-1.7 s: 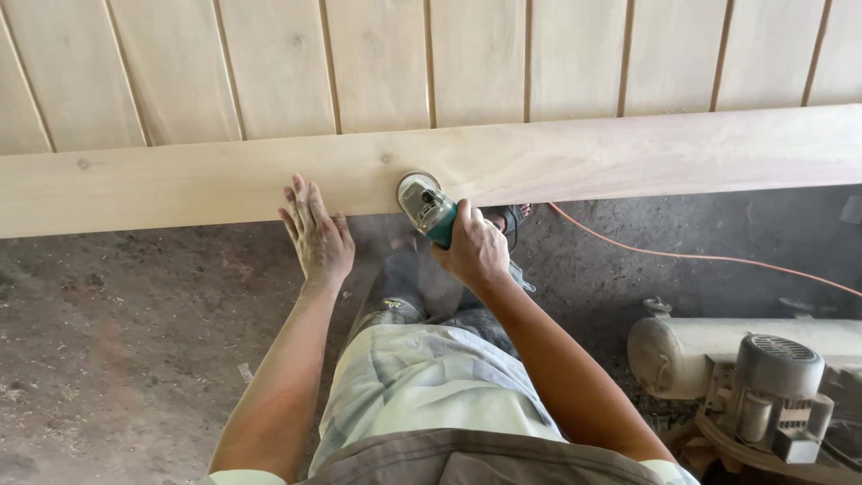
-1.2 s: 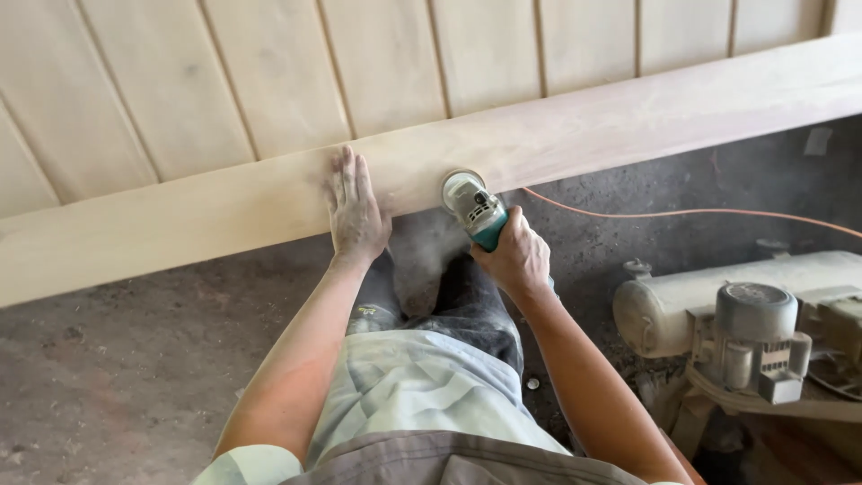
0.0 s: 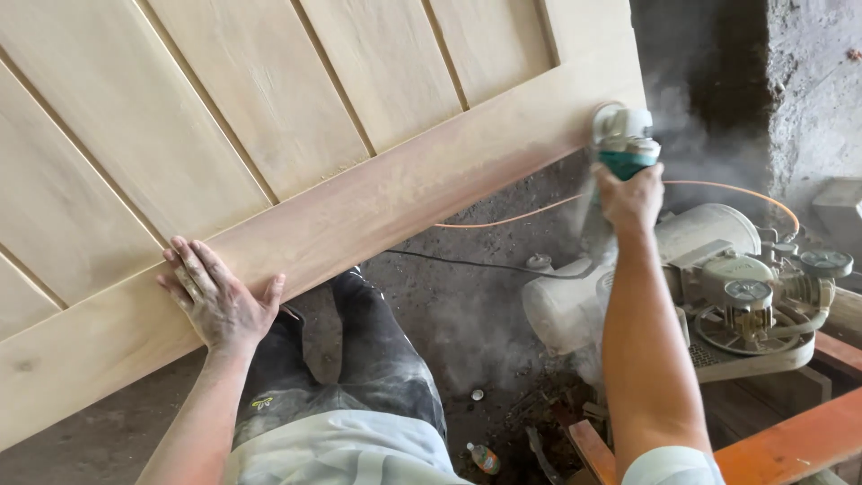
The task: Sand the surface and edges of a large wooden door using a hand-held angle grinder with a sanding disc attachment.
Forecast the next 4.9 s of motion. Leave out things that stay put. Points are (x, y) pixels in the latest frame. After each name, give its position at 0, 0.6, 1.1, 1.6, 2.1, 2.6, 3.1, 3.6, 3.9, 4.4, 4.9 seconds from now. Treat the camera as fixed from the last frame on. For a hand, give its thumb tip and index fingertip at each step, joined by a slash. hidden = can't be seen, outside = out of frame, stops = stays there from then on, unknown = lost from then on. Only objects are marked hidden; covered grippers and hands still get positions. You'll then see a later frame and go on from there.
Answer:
teal and silver angle grinder: (625, 151) (620, 135) (408, 228) (288, 296) (426, 240) (463, 199) (481, 184) (540, 169) (570, 167) (458, 238) (300, 261)
left hand: (284, 274)/(189, 241) (310, 252)/(230, 219) (277, 285)/(206, 248) (201, 310)/(136, 291) (279, 271)/(211, 254) (231, 274)/(135, 266) (197, 282)/(96, 274) (201, 281)/(101, 271) (205, 281)/(106, 270) (248, 275)/(175, 256) (202, 298)/(128, 284)
right hand: (597, 170)/(643, 168) (590, 157)/(638, 153) (401, 257)/(440, 231) (305, 329)/(324, 286) (428, 277)/(455, 242) (457, 232)/(489, 204) (471, 217)/(507, 194) (516, 193)/(568, 176) (537, 191)/(593, 184) (436, 261)/(482, 245) (311, 295)/(330, 255)

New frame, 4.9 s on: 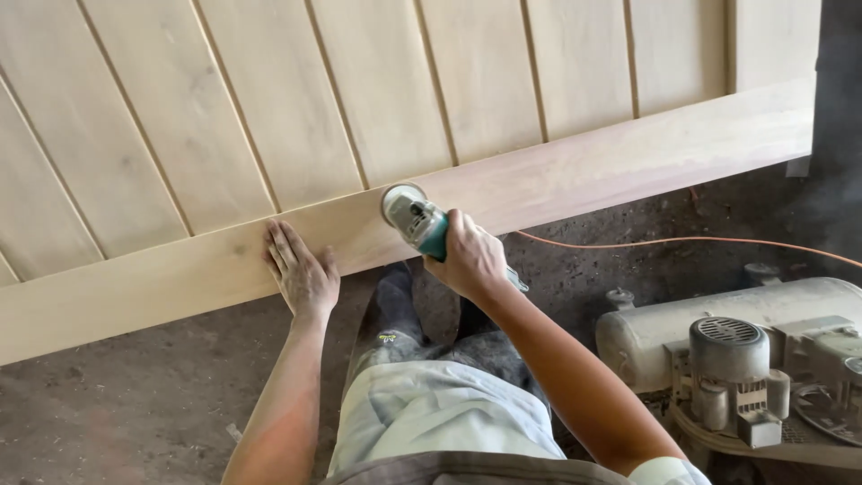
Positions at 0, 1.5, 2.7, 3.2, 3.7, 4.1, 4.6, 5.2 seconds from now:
teal and silver angle grinder: (426, 226) (519, 170) (724, 168) (680, 305) (613, 282) (490, 207) (367, 234) (471, 204)
left hand: (328, 247)/(277, 223) (387, 211)/(323, 184) (392, 209)/(324, 182) (554, 185)/(537, 137) (463, 229)/(442, 178) (282, 272)/(226, 242) (261, 273)/(201, 248) (265, 265)/(205, 244)
right hand: (429, 259)/(453, 226) (518, 201)/(550, 174) (686, 185)/(751, 183) (661, 309)/(681, 308) (585, 299)/(619, 290) (471, 234)/(513, 219) (375, 263)/(398, 234) (451, 232)/(495, 219)

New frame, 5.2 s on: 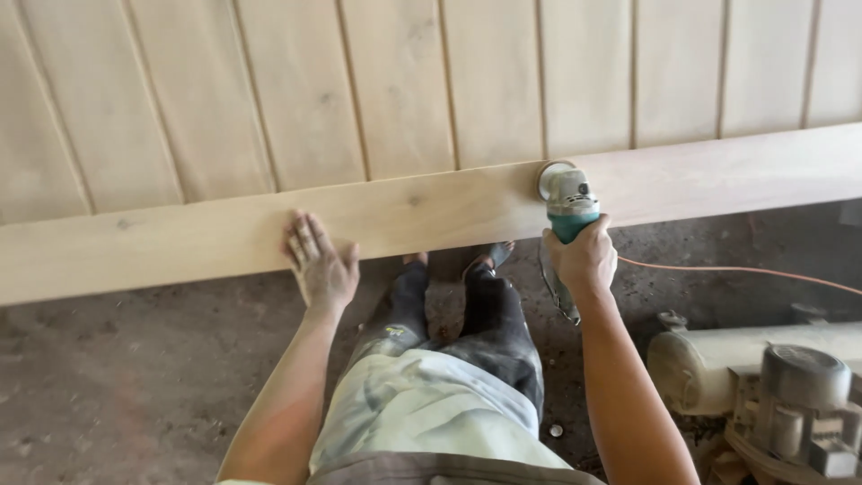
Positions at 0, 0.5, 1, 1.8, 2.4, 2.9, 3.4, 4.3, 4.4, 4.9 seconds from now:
teal and silver angle grinder: (572, 207) (441, 203) (326, 205) (2, 252) outside (80, 308) (176, 305) (424, 256) (449, 253) (547, 235)
left hand: (356, 244)/(303, 216) (336, 246)/(290, 206) (150, 252)/(95, 213) outside outside (4, 270)/outside (106, 261)/(41, 223) (161, 244)/(91, 200) stops
right hand: (547, 233)/(595, 225) (429, 236)/(468, 214) (309, 236)/(351, 218) (15, 286)/(31, 253) outside (81, 342)/(104, 315) (166, 336)/(196, 314) (406, 278)/(447, 272) (430, 281)/(471, 273) (517, 261)/(574, 261)

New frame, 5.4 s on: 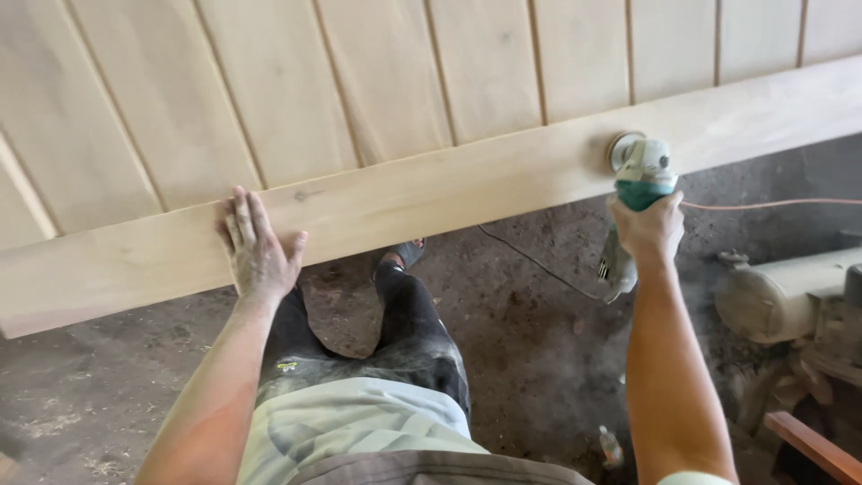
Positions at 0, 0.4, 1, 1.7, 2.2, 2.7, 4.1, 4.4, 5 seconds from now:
teal and silver angle grinder: (644, 179) (459, 220) (168, 280) (270, 261) (355, 242) (447, 221) (439, 204) (233, 245) (181, 238)
left hand: (304, 229)/(240, 192) (237, 252)/(170, 215) (110, 284)/(53, 262) (191, 253)/(134, 223) (258, 239)/(186, 208) (324, 214)/(248, 182) (217, 245)/(143, 217) (126, 261)/(51, 241) (126, 252)/(71, 232)
right hand: (613, 206)/(668, 200) (447, 251)/(486, 230) (190, 317)/(207, 277) (277, 297)/(298, 266) (348, 277)/(384, 247) (445, 252)/(476, 225) (427, 239)/(473, 211) (242, 284)/(269, 242) (206, 273)/(217, 226)

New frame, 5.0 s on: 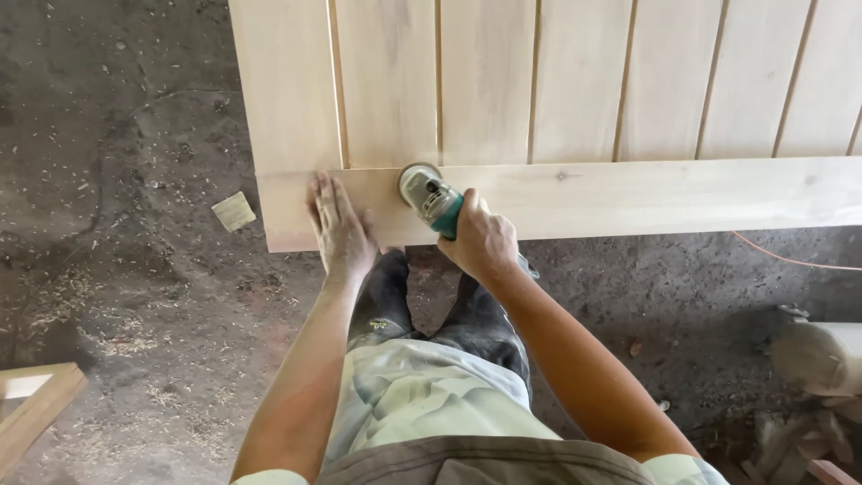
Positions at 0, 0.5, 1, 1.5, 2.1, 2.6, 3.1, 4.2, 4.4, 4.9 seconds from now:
teal and silver angle grinder: (438, 203) (521, 213) (600, 208) (685, 204) (787, 197) outside outside (806, 195) (847, 188) outside
left hand: (360, 206)/(325, 179) (445, 208)/(410, 173) (533, 218)/(494, 174) (607, 216)/(578, 166) (700, 217)/(679, 167) (773, 214)/(753, 167) (810, 220)/(791, 175) (745, 214)/(737, 180) (762, 207)/(747, 170) (814, 201)/(802, 159)
right hand: (450, 238)/(473, 200) (522, 248)/(553, 219) (599, 241)/(632, 215) (682, 233)/(716, 211) (781, 225)/(817, 205) (856, 230)/outside outside (809, 224)/(837, 196) (844, 220)/outside outside

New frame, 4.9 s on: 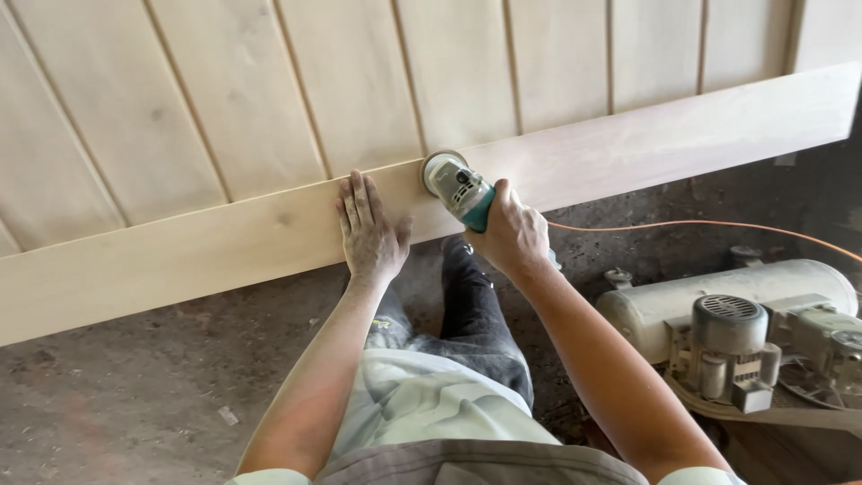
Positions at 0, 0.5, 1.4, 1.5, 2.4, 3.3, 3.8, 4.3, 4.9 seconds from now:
teal and silver angle grinder: (466, 194) (500, 180) (580, 161) (587, 162) (708, 123) (687, 225) (506, 224) (357, 229) (307, 256)
left hand: (410, 218)/(364, 178) (422, 205)/(371, 170) (487, 202)/(448, 156) (489, 201)/(450, 153) (491, 193)/(451, 146) (504, 200)/(471, 149) (363, 237)/(307, 200) (206, 245)/(140, 231) (209, 240)/(151, 224)
right hand: (474, 230)/(501, 195) (503, 213)/(534, 182) (567, 196)/(611, 168) (574, 196)/(618, 169) (674, 157)/(738, 136) (650, 243)/(711, 242) (488, 255)/(532, 233) (362, 261)/(387, 228) (320, 289)/(339, 249)

